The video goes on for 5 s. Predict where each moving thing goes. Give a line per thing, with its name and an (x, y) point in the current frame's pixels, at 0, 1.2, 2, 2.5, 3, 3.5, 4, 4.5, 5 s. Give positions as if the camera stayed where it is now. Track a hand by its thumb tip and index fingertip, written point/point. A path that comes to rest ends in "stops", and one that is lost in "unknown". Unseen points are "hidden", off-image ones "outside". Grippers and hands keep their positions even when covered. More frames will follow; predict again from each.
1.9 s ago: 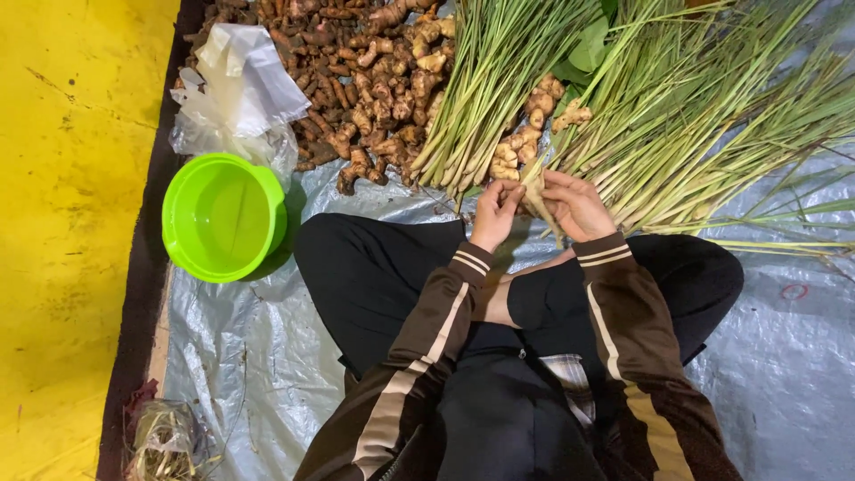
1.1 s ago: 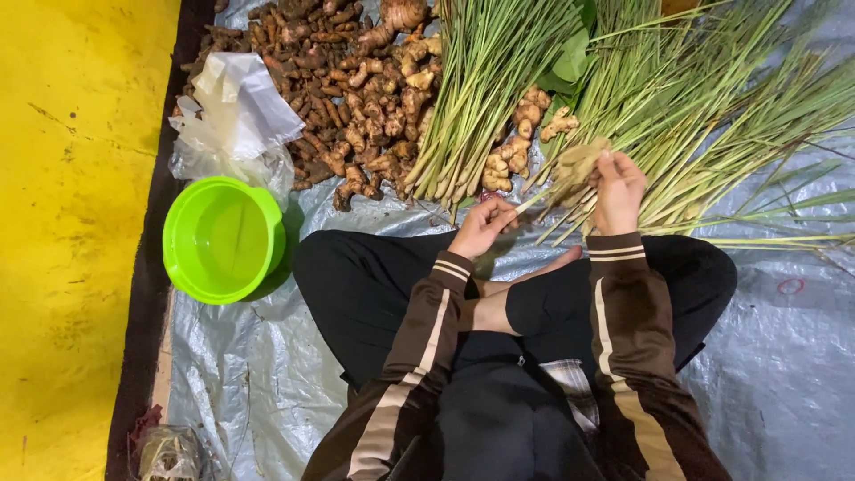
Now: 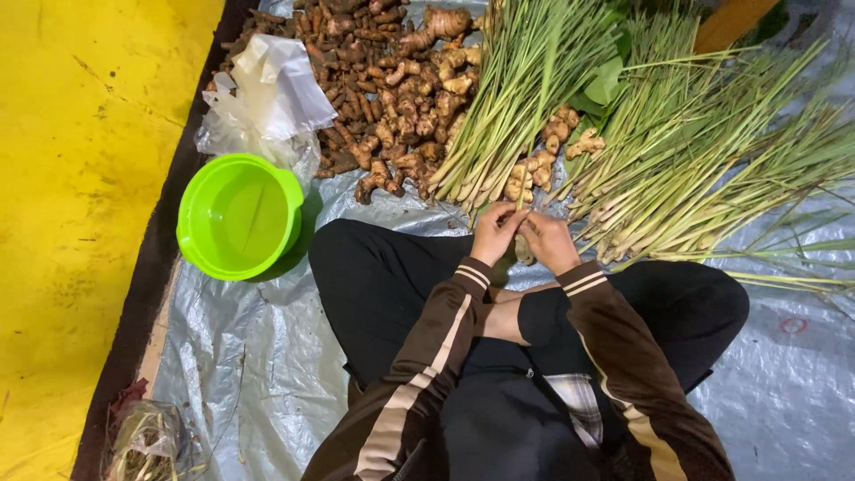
beige wiping cloth: (522, 238) (682, 207) (660, 213) (613, 199) (620, 200) (551, 196) (538, 209) (544, 210) (560, 203)
large bunch of lemongrass: (701, 163) (701, 163) (748, 164) (693, 120) (677, 128) stops
lemongrass stalk: hidden hidden hidden hidden (640, 141) (589, 110) (620, 133) (614, 116) (645, 143)
left hand: (525, 210)/(520, 205) (537, 188)/(533, 169) (649, 246)/(647, 225) (580, 207)/(605, 156) (547, 201)/(543, 196) (529, 207)/(531, 194) (531, 206)/(534, 194) (531, 203)/(533, 192) (540, 213)/(545, 203)
right hand: (519, 226)/(521, 225) (723, 184)/(704, 176) (706, 203)/(703, 213) (645, 178)/(638, 187) (664, 180)/(657, 172) (568, 191)/(577, 184) (542, 198)/(547, 191) (550, 203)/(546, 186) (575, 189)/(574, 188)

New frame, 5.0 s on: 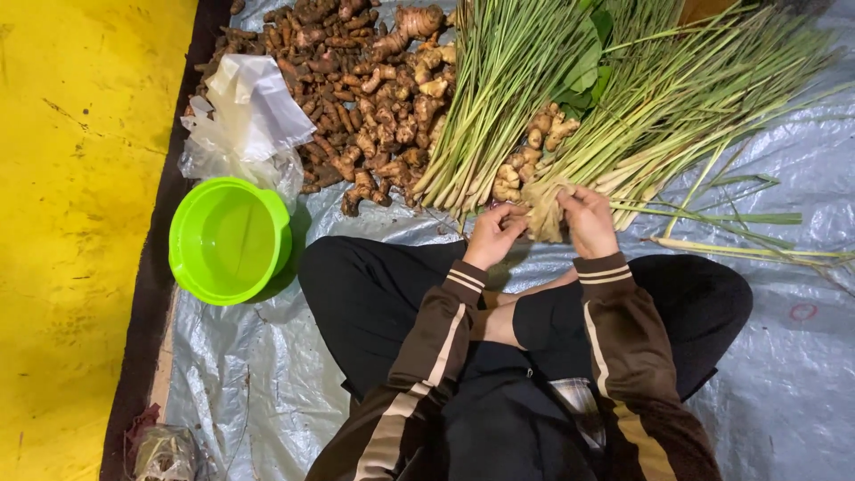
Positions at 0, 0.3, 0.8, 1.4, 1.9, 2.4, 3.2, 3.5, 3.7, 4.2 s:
beige wiping cloth: (545, 207) (571, 190) (590, 175) (488, 196) (486, 203) (487, 198) (557, 153) (468, 206) (470, 209) (476, 210)
lemongrass stalk: (628, 140) (636, 143) (635, 139) (625, 96) (579, 80) (546, 89) (597, 102) (512, 82) (523, 86) (436, 68)
left hand: (524, 222)/(528, 211) (522, 218)/(523, 212) (497, 238)/(501, 226) (470, 212)/(469, 206) (470, 212)/(473, 212) (476, 212)/(478, 216) (472, 222)/(473, 242) (466, 211)/(483, 220) (453, 209)/(461, 213) (451, 169)/(452, 159)
right hand: (559, 192)/(559, 191) (588, 170)/(589, 172) (617, 169)/(615, 159) (498, 201)/(498, 194) (495, 201)/(496, 197) (484, 192)/(481, 186) (569, 138)/(567, 130) (466, 209)/(463, 192) (483, 205)/(483, 199) (485, 216)/(486, 208)

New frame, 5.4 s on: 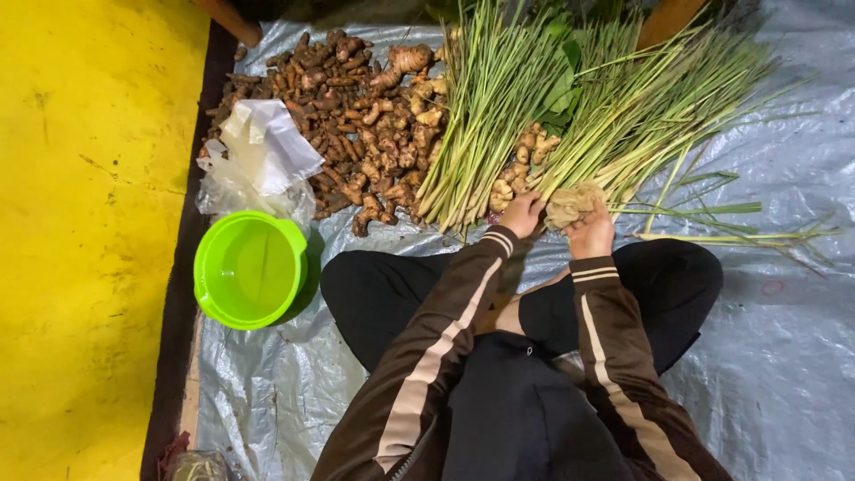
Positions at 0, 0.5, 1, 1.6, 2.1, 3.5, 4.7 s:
beige wiping cloth: (572, 206) (537, 196) (540, 184) (556, 160) (598, 130) (497, 227) (570, 214)
lemongrass stalk: (601, 127) (598, 114) (585, 113) (597, 114) (605, 123) (505, 102) (471, 101)
left hand: (544, 202)/(542, 195) (518, 213)/(523, 215) (511, 221)/(517, 220) (513, 213)/(512, 207) (515, 229)/(515, 224) (484, 210)/(486, 201) (450, 179)/(446, 161)
right hand: (598, 194)/(582, 192) (525, 200)/(534, 202) (543, 177)/(555, 178) (559, 156)/(583, 151) (600, 124)/(627, 126) (494, 220)/(495, 219) (593, 195)/(608, 196)

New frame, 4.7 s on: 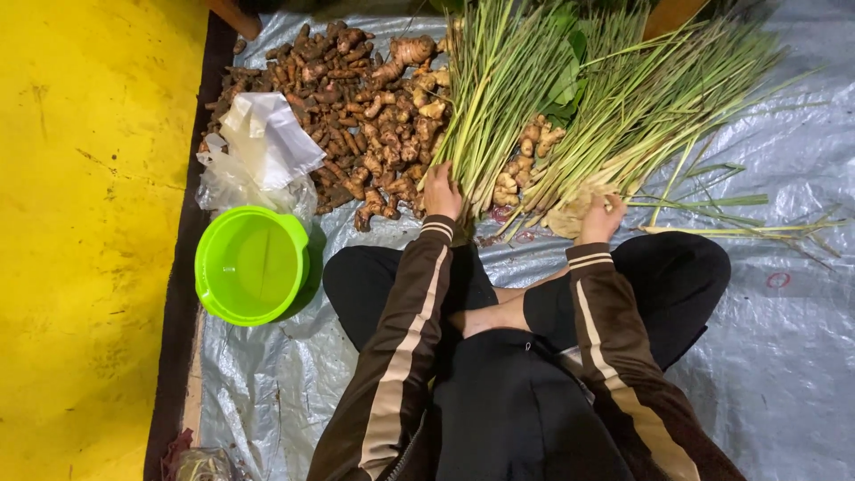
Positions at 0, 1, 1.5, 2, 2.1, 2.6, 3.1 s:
beige wiping cloth: (574, 214) (543, 219) (530, 216) (536, 202) (553, 189) (581, 168) (597, 155)
lemongrass stalk: (688, 204) (607, 137) (584, 115) (605, 133) (610, 137) stops
left hand: (454, 180)/(449, 161) (529, 212)/(534, 207) (516, 210)/(513, 198) (514, 220)/(512, 215) (512, 225)/(512, 221) (516, 234)/(517, 230) (507, 230)/(518, 235)
right hand: (598, 195)/(613, 196) (553, 189)/(558, 189) (532, 205)/(537, 191) (539, 187)/(539, 188) (555, 176)/(554, 176) (586, 145)/(584, 148) (612, 136)/(608, 138)

